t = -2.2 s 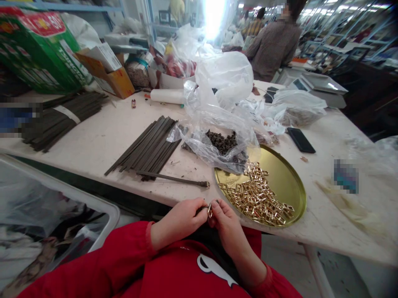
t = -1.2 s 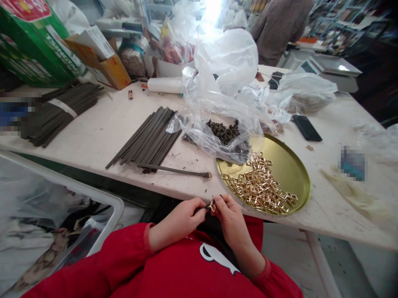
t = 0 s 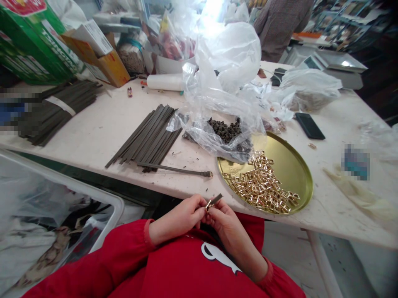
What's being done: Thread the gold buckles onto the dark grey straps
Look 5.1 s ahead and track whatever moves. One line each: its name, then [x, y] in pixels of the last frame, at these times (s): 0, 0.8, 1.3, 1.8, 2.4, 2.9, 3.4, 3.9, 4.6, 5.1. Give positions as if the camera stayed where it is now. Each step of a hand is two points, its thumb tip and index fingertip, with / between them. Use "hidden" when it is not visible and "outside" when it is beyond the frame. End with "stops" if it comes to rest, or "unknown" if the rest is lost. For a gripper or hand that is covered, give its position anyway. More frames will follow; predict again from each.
dark grey strap: [211, 203] [214, 200] [212, 202] [213, 203] [213, 202] [209, 205] [210, 209] [211, 211] [208, 209] [205, 210]
left hand: [206, 210]/[207, 213] [208, 207]/[208, 207] [209, 208]/[207, 209] [210, 207]/[207, 209] [211, 208]/[207, 208] [209, 205]/[204, 208] [208, 208]/[205, 209] [211, 213]/[207, 213] [206, 208]/[212, 207] [205, 205]/[211, 202]
right hand: [208, 209]/[209, 205] [212, 204]/[213, 202] [209, 209]/[209, 205] [210, 204]/[211, 205] [214, 203]/[215, 208] [214, 206]/[210, 205] [217, 213]/[213, 209] [214, 215]/[219, 215] [214, 209]/[211, 208] [211, 213]/[204, 202]

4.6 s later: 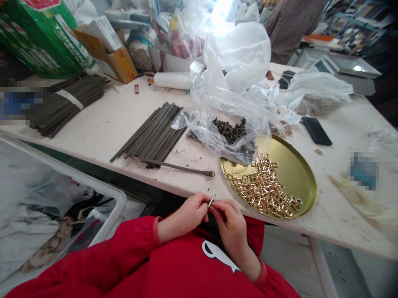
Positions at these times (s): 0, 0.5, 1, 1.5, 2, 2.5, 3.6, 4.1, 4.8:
gold buckle: [210, 203] [206, 201] [209, 201] [213, 209] [211, 207] [218, 198] hidden hidden hidden
dark grey strap: [209, 208] [206, 208] [208, 208] [211, 214] [211, 213] [215, 204] [215, 205] [216, 172] [223, 174]
left hand: [207, 207]/[213, 206] [207, 204]/[212, 201] [208, 202]/[209, 206] [212, 220]/[217, 219] [209, 213]/[213, 218] [212, 209]/[213, 218] [214, 206]/[217, 210] [214, 172]/[212, 173] [221, 176]/[218, 179]
right hand: [215, 208]/[212, 207] [212, 212]/[206, 200] [217, 214]/[209, 203] [219, 215]/[214, 205] [216, 216]/[212, 206] [221, 201]/[220, 197] [219, 198]/[218, 192] [231, 139]/[231, 139] [230, 174]/[226, 174]

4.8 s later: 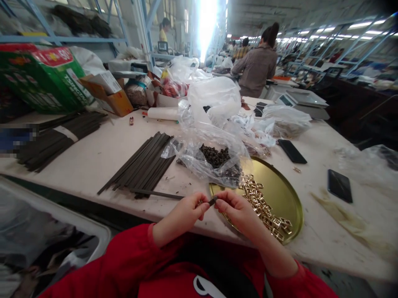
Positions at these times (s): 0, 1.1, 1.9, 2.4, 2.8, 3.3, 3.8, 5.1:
gold buckle: hidden [207, 217] [213, 224] [214, 232] [211, 230] [211, 234] [210, 232] [214, 237]
dark grey strap: [210, 203] [199, 223] [203, 226] [204, 238] [202, 236] [201, 238] [200, 238] [182, 244]
small dark keeper loop: [215, 199] [202, 219] [208, 225] [207, 238] [205, 236] [203, 238] stops
left hand: [209, 204]/[206, 208] [203, 212]/[199, 208] [200, 224]/[198, 228] [201, 238]/[202, 243] [198, 238]/[198, 243] [196, 239]/[198, 242] [195, 234]/[196, 238] [190, 235]/[196, 232]
right hand: [215, 203]/[213, 203] [203, 221]/[198, 215] [212, 228]/[205, 221] [210, 234]/[206, 230] [207, 235]/[205, 228] [202, 241]/[209, 233] [206, 235]/[204, 228] [204, 235]/[206, 237]

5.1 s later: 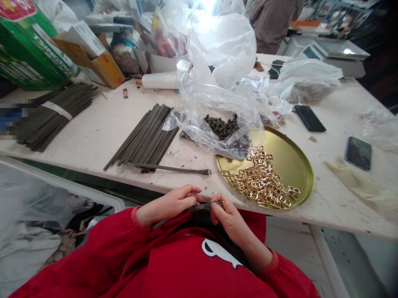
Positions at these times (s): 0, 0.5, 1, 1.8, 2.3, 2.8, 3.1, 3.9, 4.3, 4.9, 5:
gold buckle: [221, 204] [218, 208] [220, 211] [219, 213] [221, 214] [225, 216] [224, 220] [225, 214] [226, 220] [224, 222] [223, 225]
dark grey strap: [190, 211] [200, 211] [203, 214] [204, 216] [205, 218] [206, 219] [207, 221] [207, 215] [208, 221] stops
small dark keeper loop: [207, 206] [204, 210] [206, 214] [206, 215] [207, 218] [211, 219] [210, 222] [210, 215] [211, 222] stops
left hand: [197, 203]/[202, 200] [202, 211]/[201, 211] [203, 216]/[198, 225] [205, 215]/[202, 227] [207, 220]/[202, 229] [209, 222]/[206, 229] [208, 222]/[203, 231] [209, 222]/[203, 228] [213, 227]/[212, 239] [211, 228]/[212, 230] [211, 229]/[209, 235]
right hand: [211, 203]/[213, 205] [209, 207]/[210, 208] [210, 210]/[210, 214] [210, 212]/[210, 215] [211, 213]/[212, 217] [216, 217]/[215, 217] [215, 220]/[214, 221] [216, 215]/[216, 216] [217, 221]/[217, 222] [215, 224]/[215, 224] [214, 226]/[213, 226]

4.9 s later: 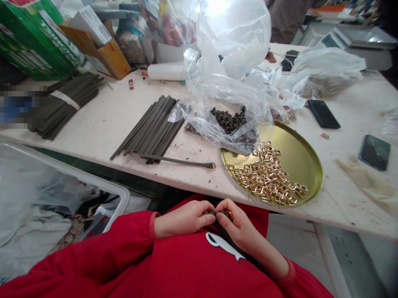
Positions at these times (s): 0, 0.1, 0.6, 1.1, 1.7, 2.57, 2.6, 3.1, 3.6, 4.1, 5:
gold buckle: [227, 214] [227, 216] [225, 214] [223, 212] [221, 214] hidden hidden hidden hidden [218, 161] [218, 161]
dark grey strap: [211, 214] [212, 215] [213, 214] [211, 210] [212, 215] [197, 219] [196, 208] [183, 156] stops
small dark keeper loop: [214, 214] [214, 215] [215, 215] [216, 210] [215, 213] hidden hidden hidden hidden [212, 160] [212, 160]
dark grey strap: hidden hidden hidden hidden hidden hidden hidden hidden hidden [155, 114] [190, 202]
left hand: [214, 218]/[214, 221] [214, 220]/[212, 225] [214, 217]/[209, 225] [210, 213]/[207, 218] [212, 217]/[206, 224] [191, 217]/[188, 222] [187, 208]/[185, 212] [166, 129]/[164, 131] [157, 118]/[154, 118] [156, 119]/[156, 121] [202, 197]/[204, 194]
right hand: [218, 215]/[218, 215] [217, 217]/[216, 216] [219, 210]/[217, 215] [226, 207]/[219, 208] [225, 206]/[218, 211] [206, 219]/[204, 215] [208, 210]/[206, 207] [201, 166]/[201, 157] [203, 172]/[204, 160] [218, 173]/[213, 165] [217, 167]/[209, 166]

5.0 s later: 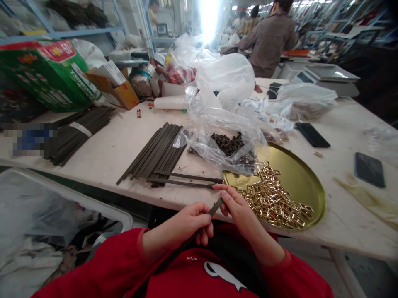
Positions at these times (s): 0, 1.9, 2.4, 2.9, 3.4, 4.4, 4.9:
dark grey strap: [198, 229] [211, 196] [217, 200] [211, 205] [178, 191] [205, 205] [206, 200]
left hand: [210, 223]/[212, 219] [167, 201]/[167, 198] [166, 213]/[170, 201] [168, 216]/[169, 207] [171, 186]/[181, 187] [203, 211]/[204, 208] [171, 210]/[167, 214]
right hand: [222, 191]/[214, 189] [268, 189]/[262, 184] unknown

